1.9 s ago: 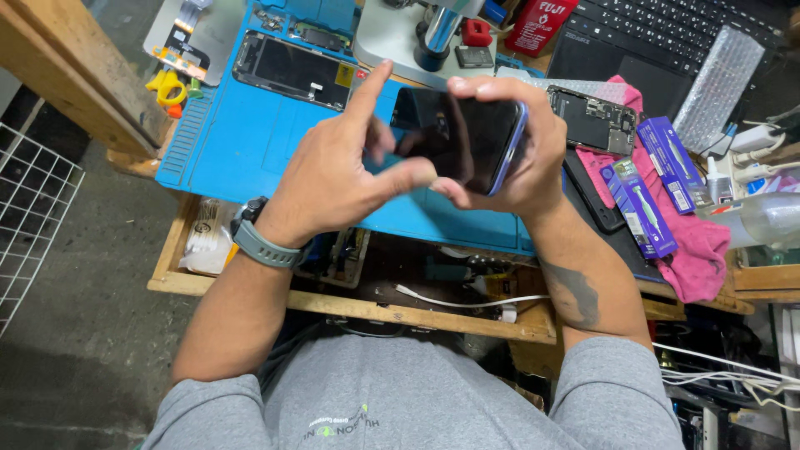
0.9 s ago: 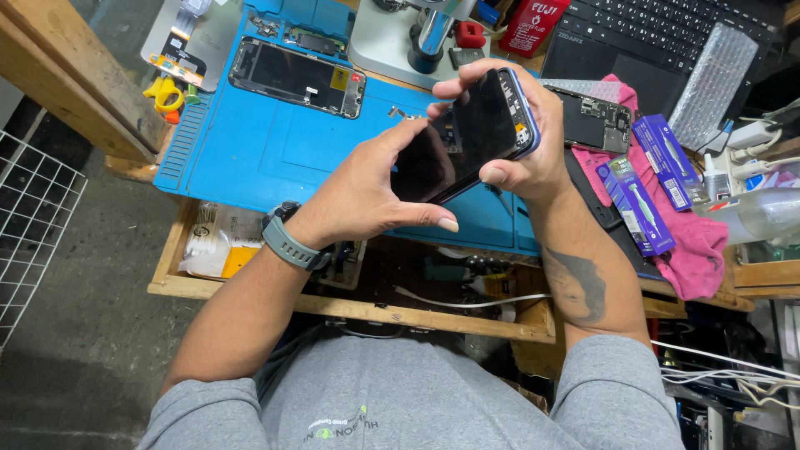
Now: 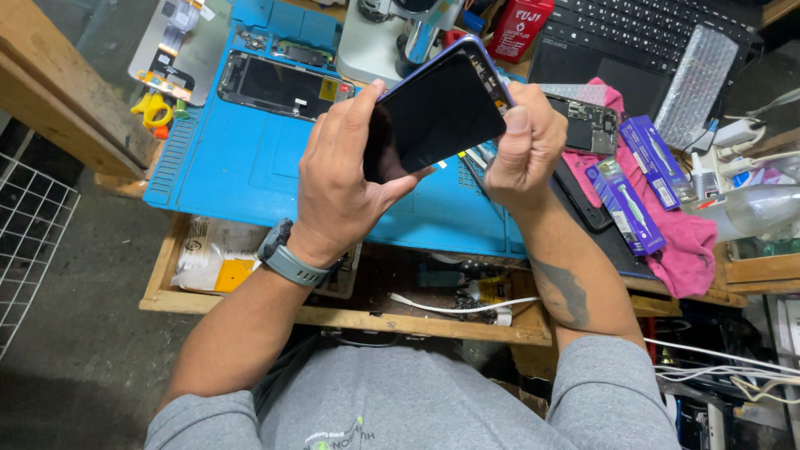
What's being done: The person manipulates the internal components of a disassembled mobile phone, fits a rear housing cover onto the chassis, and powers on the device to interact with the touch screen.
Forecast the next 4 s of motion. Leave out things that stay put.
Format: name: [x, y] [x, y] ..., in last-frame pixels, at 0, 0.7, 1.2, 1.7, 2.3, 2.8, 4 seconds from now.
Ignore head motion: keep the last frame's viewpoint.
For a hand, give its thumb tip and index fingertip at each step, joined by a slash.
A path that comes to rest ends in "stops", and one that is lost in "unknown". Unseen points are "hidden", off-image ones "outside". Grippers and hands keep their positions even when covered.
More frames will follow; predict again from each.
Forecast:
blue-purple smartphone: [434, 112] [445, 105] [410, 85] [350, 80] [347, 84] [361, 95] [329, 85]
left hand: [426, 171]/[377, 80] [449, 174]/[394, 86] [439, 156]/[407, 119] [388, 121]/[337, 68] [375, 110]/[340, 70] [404, 130]/[365, 98] [345, 88]/[332, 79]
right hand: [518, 109]/[494, 101] [498, 118]/[482, 86] [451, 129]/[449, 139] [386, 178]/[403, 151] [386, 168]/[401, 156] [397, 156]/[418, 156] [385, 164]/[401, 146]

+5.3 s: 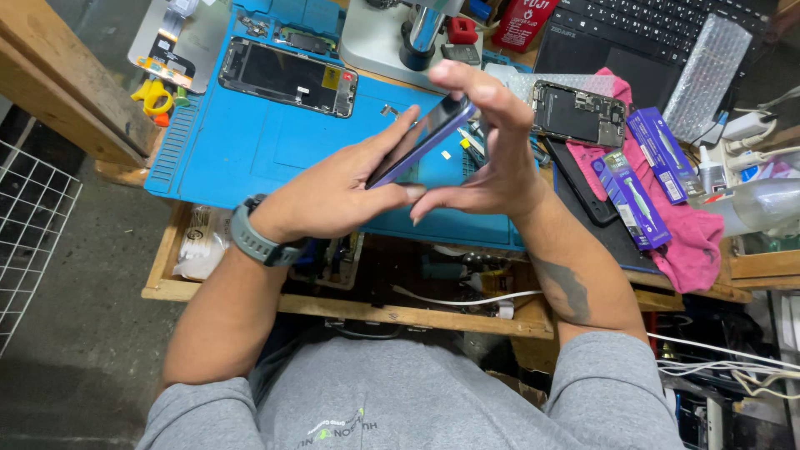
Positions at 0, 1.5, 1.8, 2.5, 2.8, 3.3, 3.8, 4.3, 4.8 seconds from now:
blue-purple smartphone: [420, 140] [392, 67] [388, 75] [392, 81] [397, 80] [400, 83] [398, 79] [399, 88] [403, 93]
left hand: [411, 195]/[416, 105] [328, 67]/[422, 83] [318, 71]/[425, 101] [321, 80]/[423, 103] [329, 88]/[424, 107] [328, 92]/[429, 105] [332, 94]/[424, 100] [334, 93]/[426, 101] [341, 97]/[424, 101]
right hand: [416, 215]/[473, 105] [397, 200]/[406, 124] [450, 191]/[459, 96] [453, 192]/[447, 105] [458, 187]/[450, 103] [458, 188]/[451, 105] [405, 241]/[393, 182] [463, 155]/[475, 77] [436, 189]/[431, 104]

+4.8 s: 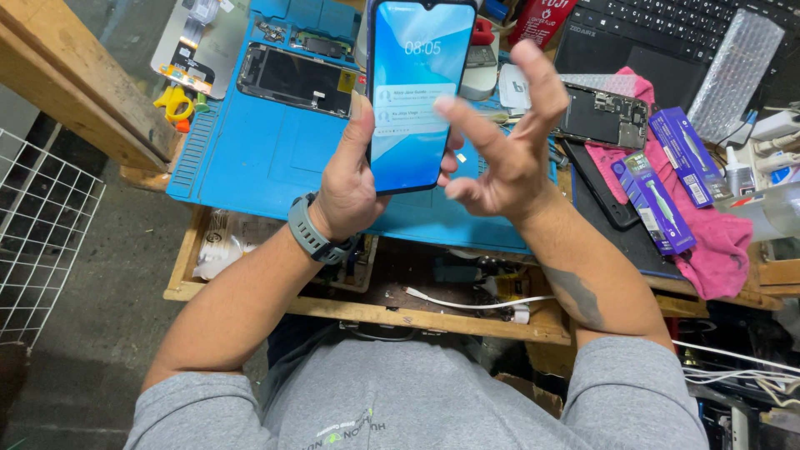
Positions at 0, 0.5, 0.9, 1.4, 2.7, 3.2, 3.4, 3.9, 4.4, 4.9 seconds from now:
blue-purple smartphone: [415, 95] [409, 84] [406, 87] [413, 94] [435, 109] [419, 93] [398, 79] [388, 76] stops
left hand: [353, 101]/[436, 103] [345, 95]/[435, 105] [342, 95]/[430, 97] [351, 99]/[434, 100] [381, 112]/[452, 126] [362, 96]/[436, 106] [345, 90]/[421, 95] [334, 90]/[416, 85] stops
right hand: [448, 192]/[444, 106] [447, 203]/[450, 123] [449, 183]/[461, 107] [400, 241]/[386, 169] [463, 162]/[503, 61] [433, 178]/[438, 99] [432, 192]/[426, 116] [423, 240]/[408, 169] [422, 251]/[403, 176] [420, 253]/[402, 177]

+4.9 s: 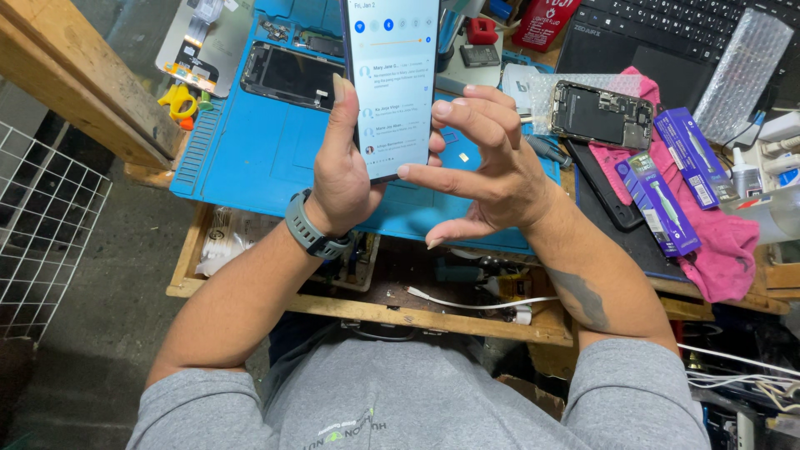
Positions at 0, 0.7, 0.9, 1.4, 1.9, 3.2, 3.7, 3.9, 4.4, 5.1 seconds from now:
blue-purple smartphone: [392, 75] [395, 77] [396, 78] [393, 78] [401, 83] [406, 84] [414, 90] [423, 95] [432, 101] [435, 105]
left hand: [340, 92]/[422, 91] [342, 90]/[419, 91] [341, 86]/[420, 89] [340, 87]/[416, 92] [349, 91]/[424, 95] [352, 91]/[427, 96] [359, 93]/[437, 103] [371, 98]/[440, 103] [382, 99]/[449, 113] [387, 103]/[450, 111]
right hand: [423, 253]/[406, 177] [422, 211]/[419, 138] [423, 220]/[419, 149] [426, 217]/[429, 151] [427, 204]/[428, 131] [435, 204]/[436, 130] [440, 188]/[448, 112] [445, 174]/[459, 96] [459, 161]/[484, 77] [452, 159]/[477, 70]

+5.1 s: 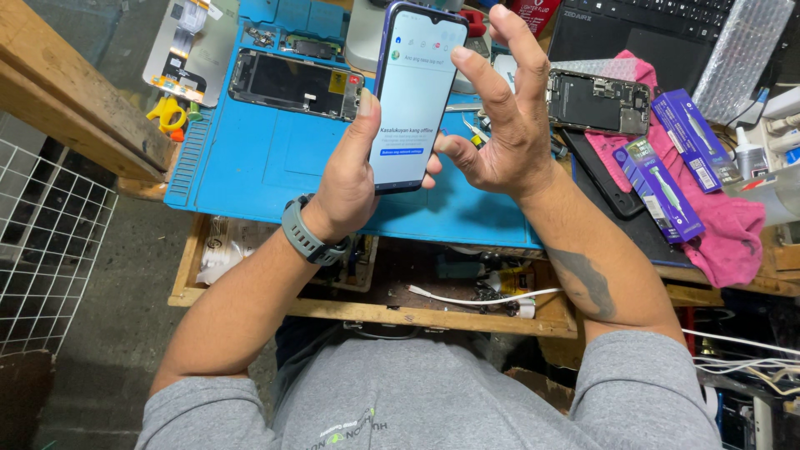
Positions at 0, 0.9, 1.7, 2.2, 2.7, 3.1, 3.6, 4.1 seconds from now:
blue-purple smartphone: [415, 98] [420, 103] [353, 69] stops
left hand: [363, 99]/[432, 103] [370, 100]/[440, 114] [292, 75]/[388, 77] [290, 75]/[385, 77] [281, 74]/[385, 76] [287, 79]/[386, 71] [286, 79]/[387, 72] [283, 76]/[386, 87]
right hand: [436, 152]/[455, 58] [433, 152]/[441, 61] [405, 196]/[407, 122] [388, 189]/[393, 163] [398, 169]/[405, 158] [389, 168]/[374, 174] [387, 178]/[370, 174] [389, 190]/[374, 175]

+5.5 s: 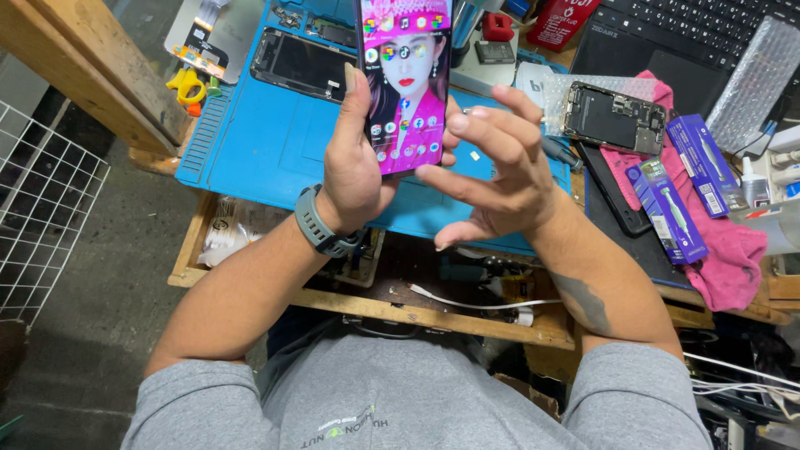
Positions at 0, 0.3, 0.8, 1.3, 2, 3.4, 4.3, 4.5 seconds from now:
blue-purple smartphone: [405, 70] [404, 69] [410, 73] [432, 89] [433, 82] [439, 82] [443, 183] [440, 181]
left hand: [345, 72]/[435, 87] [343, 72]/[434, 82] [354, 76]/[442, 84] [378, 88]/[453, 100] [374, 84]/[458, 97] [374, 76]/[472, 97] [439, 194]/[441, 163] [437, 193]/[446, 153]
right hand: [430, 251]/[424, 173] [434, 248]/[430, 170] [468, 218]/[450, 139] [461, 199]/[454, 110] [529, 128]/[542, 57] [510, 116]/[513, 101] [488, 114]/[490, 110] [497, 106]/[498, 102]

